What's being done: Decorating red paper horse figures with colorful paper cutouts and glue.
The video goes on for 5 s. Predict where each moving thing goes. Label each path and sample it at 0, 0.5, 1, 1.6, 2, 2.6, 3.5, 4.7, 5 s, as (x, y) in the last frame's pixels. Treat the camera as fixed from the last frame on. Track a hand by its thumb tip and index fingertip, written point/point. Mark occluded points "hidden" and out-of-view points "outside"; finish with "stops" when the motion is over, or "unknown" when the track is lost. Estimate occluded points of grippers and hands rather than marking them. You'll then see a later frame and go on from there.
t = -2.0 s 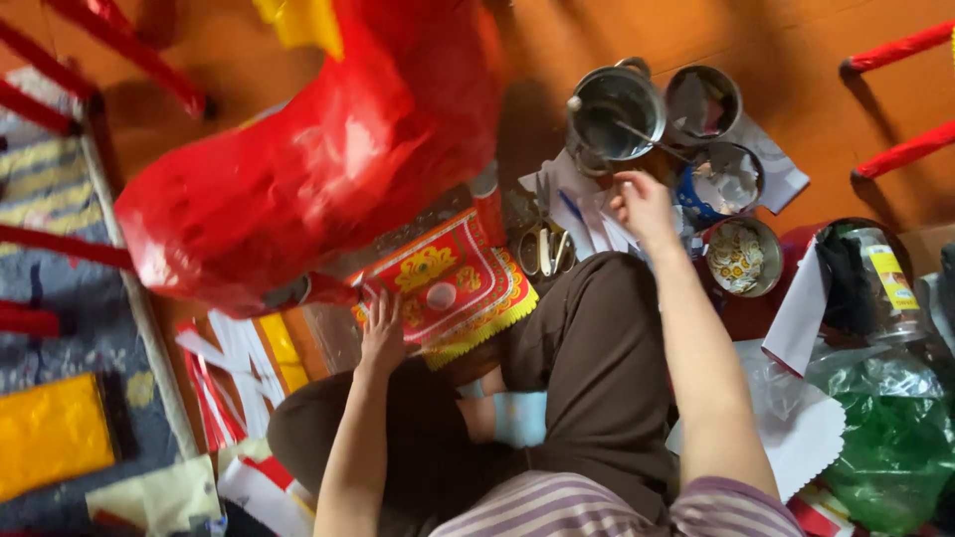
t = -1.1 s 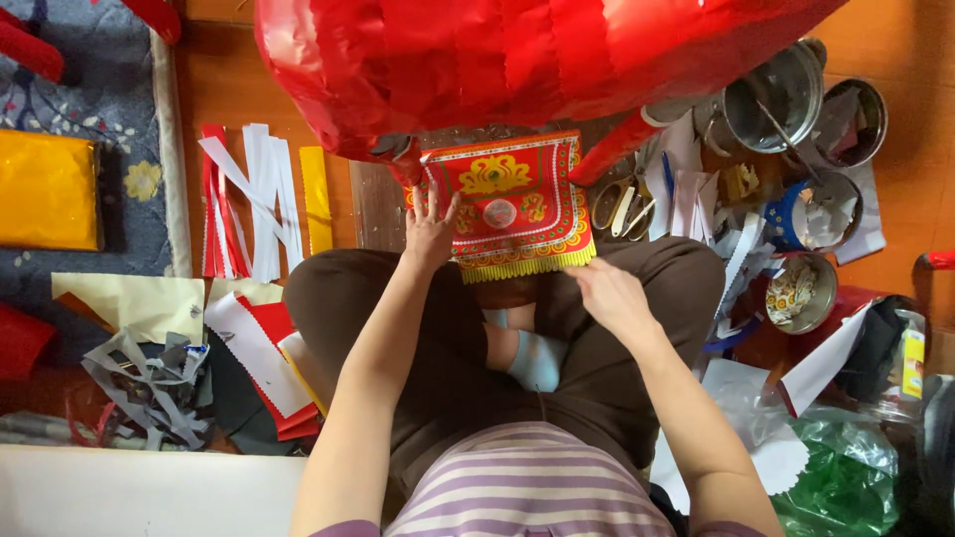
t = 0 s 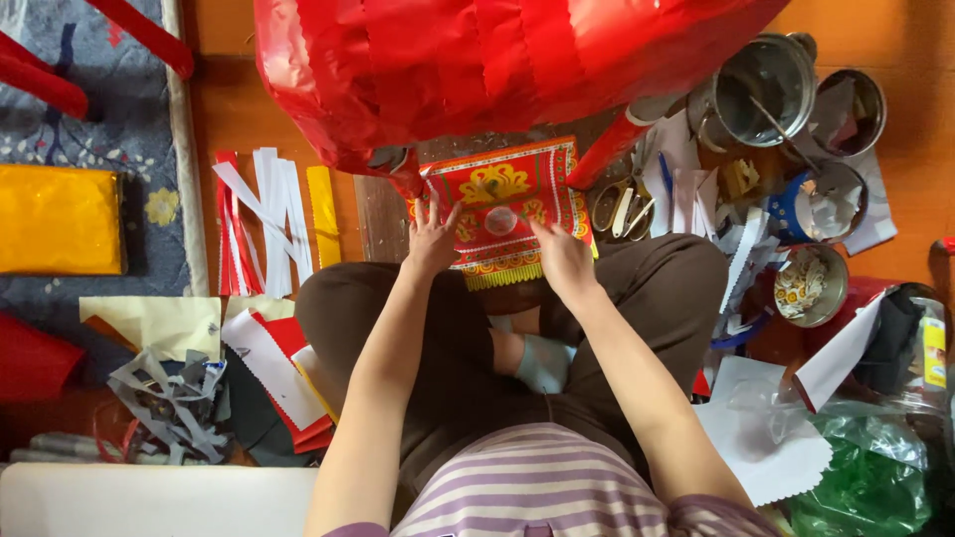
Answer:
thin glue brush: (530, 224) (756, 151) (749, 143) (740, 133) stops
silver-grey paper cutout: hidden hidden hidden hidden hidden (861, 225) (828, 207) (543, 269) (513, 293)
left hand: (457, 258)/(459, 203) (455, 241)/(452, 213) (254, 381)/(241, 376) (266, 408)/(269, 399) (437, 317)/(438, 314) (530, 330)/(526, 320) (537, 314)/(537, 307) (535, 303)/(529, 277) (534, 314)/(531, 300)
right hand: (547, 241)/(539, 228) (767, 198)/(764, 188) (652, 211)/(654, 204) (651, 207)/(649, 200) (721, 228)/(719, 214) (794, 324)/(788, 323) (845, 227)/(845, 218) (553, 280)/(562, 251) (533, 297)/(530, 274)

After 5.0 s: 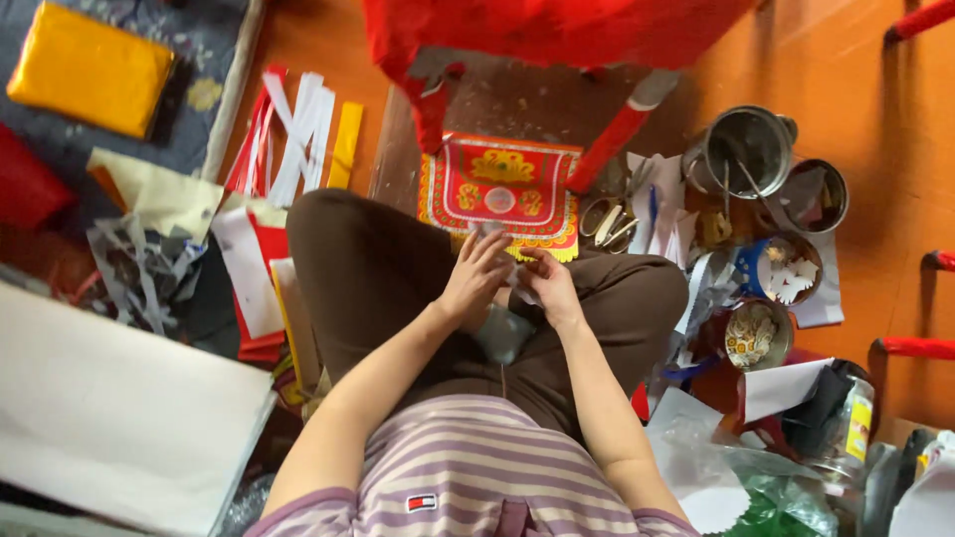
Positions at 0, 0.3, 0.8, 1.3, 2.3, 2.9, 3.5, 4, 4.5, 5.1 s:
silver-grey paper cutout: (500, 254) (504, 228) (498, 190) (506, 187) (507, 206) (511, 193) stops
left hand: (513, 277)/(514, 263) (500, 230)/(499, 222) (498, 187)/(494, 191) (503, 176)/(495, 155) (522, 193)/(521, 159) (512, 204)/(516, 160) (479, 244)/(481, 194) (443, 201)/(441, 180) (457, 205)/(455, 194) (470, 223)/(470, 210)
right hand: (516, 267)/(519, 247) (518, 240)/(522, 220) (501, 224)/(513, 199) (509, 219)/(524, 193) (509, 229)/(511, 224) (515, 239)/(520, 239) (519, 245)/(531, 207) (505, 263)/(494, 241) (580, 239)/(569, 230) (702, 166)/(713, 145)

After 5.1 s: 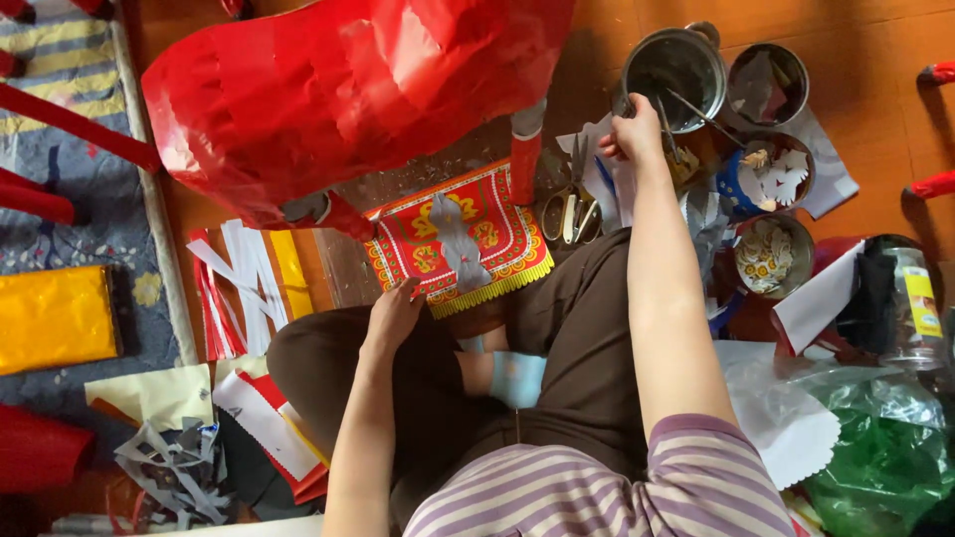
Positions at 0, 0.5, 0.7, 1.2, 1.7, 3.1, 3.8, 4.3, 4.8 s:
thin glue brush: (666, 127) (654, 147) (654, 147) (654, 147) (654, 147) hidden hidden hidden hidden
left hand: (423, 295)/(419, 280) (446, 295)/(450, 279) (448, 291)/(452, 280) (453, 287)/(451, 283) (451, 285)/(450, 284) (372, 291)/(372, 281) (377, 280)/(380, 275) stops
right hand: (620, 125)/(622, 97) (516, 269)/(503, 255) (486, 304)/(468, 303) (478, 308)/(478, 309) (497, 308)/(487, 293) (433, 321)/(424, 314) (432, 325)/(433, 317) (447, 298)/(436, 294) (456, 282)/(442, 282)

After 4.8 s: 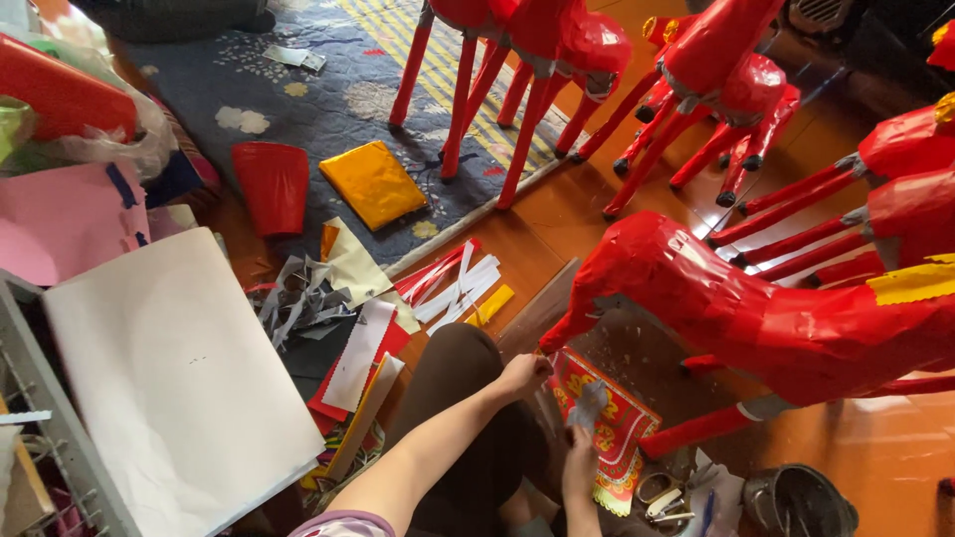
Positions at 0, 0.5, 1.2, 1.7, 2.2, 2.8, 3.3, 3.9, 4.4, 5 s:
silver-grey paper cutout: (588, 409) (588, 401) (560, 447) (539, 481) (545, 479) (600, 399) (663, 393) (666, 387) (668, 375) (669, 365)
red patterned paper saddle with yellow fringe: (600, 419) (584, 420) (584, 450) (542, 485) (537, 481) (591, 406) (656, 394) (661, 385) (662, 375) (668, 366)
left hand: (548, 374)/(549, 376) (544, 369)/(549, 370) (555, 374)/(549, 381) (537, 407)/(536, 396) (570, 396)/(583, 393) (587, 306)/(583, 305) (613, 296)/(604, 293) (616, 298)/(609, 293) (622, 286)/(611, 283) (618, 275)/(609, 270)
right hand: (572, 438)/(563, 426) (574, 423)/(572, 431) (562, 460)/(550, 443) (481, 506)/(486, 476) (606, 451)/(619, 417) (717, 468)/(729, 461) (817, 422)/(827, 422) (828, 414)/(836, 426) (843, 400)/(844, 412) (833, 386)/(835, 394)

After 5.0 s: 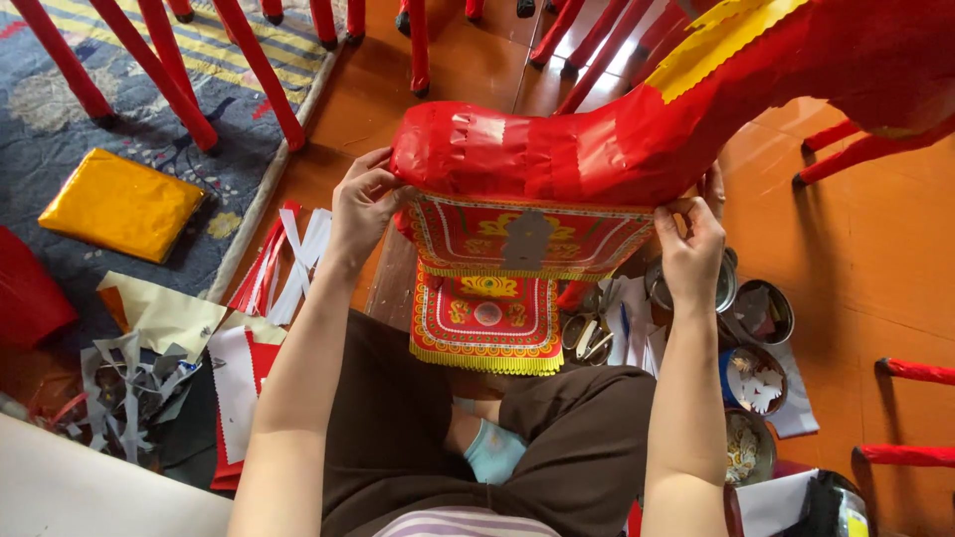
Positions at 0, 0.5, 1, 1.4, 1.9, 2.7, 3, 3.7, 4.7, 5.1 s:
left hand: (418, 188)/(407, 186) (492, 185)/(468, 149) (577, 162)/(551, 130) (573, 159)/(550, 131) (580, 166)/(570, 104) (396, 264)/(381, 250) (428, 288)/(414, 257) (379, 252)/(364, 231) (320, 249)/(326, 235) (325, 256)/(333, 250)
right hand: (655, 200)/(659, 207) (670, 203)/(675, 202) (673, 208)/(712, 193) (635, 203)/(740, 140) (685, 212)/(753, 173) (512, 233)/(519, 234) (423, 209)/(428, 134) (484, 314)/(482, 291) (590, 370)/(591, 375) (590, 370)/(591, 374)

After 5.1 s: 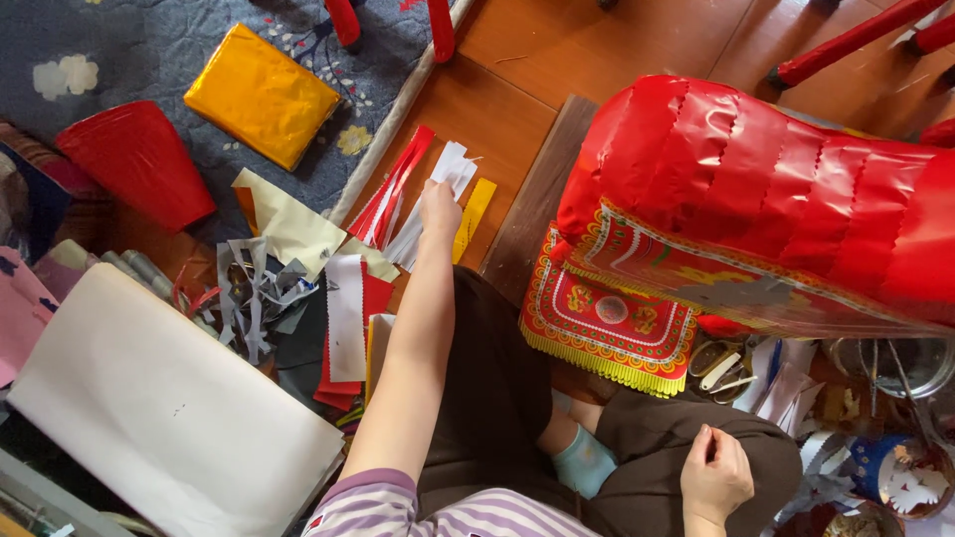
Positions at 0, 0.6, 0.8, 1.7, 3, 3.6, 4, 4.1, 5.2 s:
bunch of white paper strips: (431, 204) (434, 198) (433, 198) (447, 193) stops
red paper strip: (392, 186) (392, 186) (392, 186) (392, 186) (379, 199) (379, 197) (387, 194) (386, 195) (514, 312)
left hand: (442, 205)/(451, 199) (437, 198)/(445, 190) (441, 190)/(439, 166) (425, 141)/(423, 133) (420, 147)/(419, 148) (420, 142)/(414, 149) (424, 153)/(427, 153) (423, 151)/(426, 152) (481, 314)/(479, 307)
right hand: (710, 430)/(709, 434) (710, 428)/(709, 432) (711, 427)/(708, 431) (715, 419)/(710, 426) (717, 422)/(711, 427) (717, 420)/(712, 425) (715, 417)/(713, 420) (715, 417)/(713, 420) (640, 413)/(636, 411)

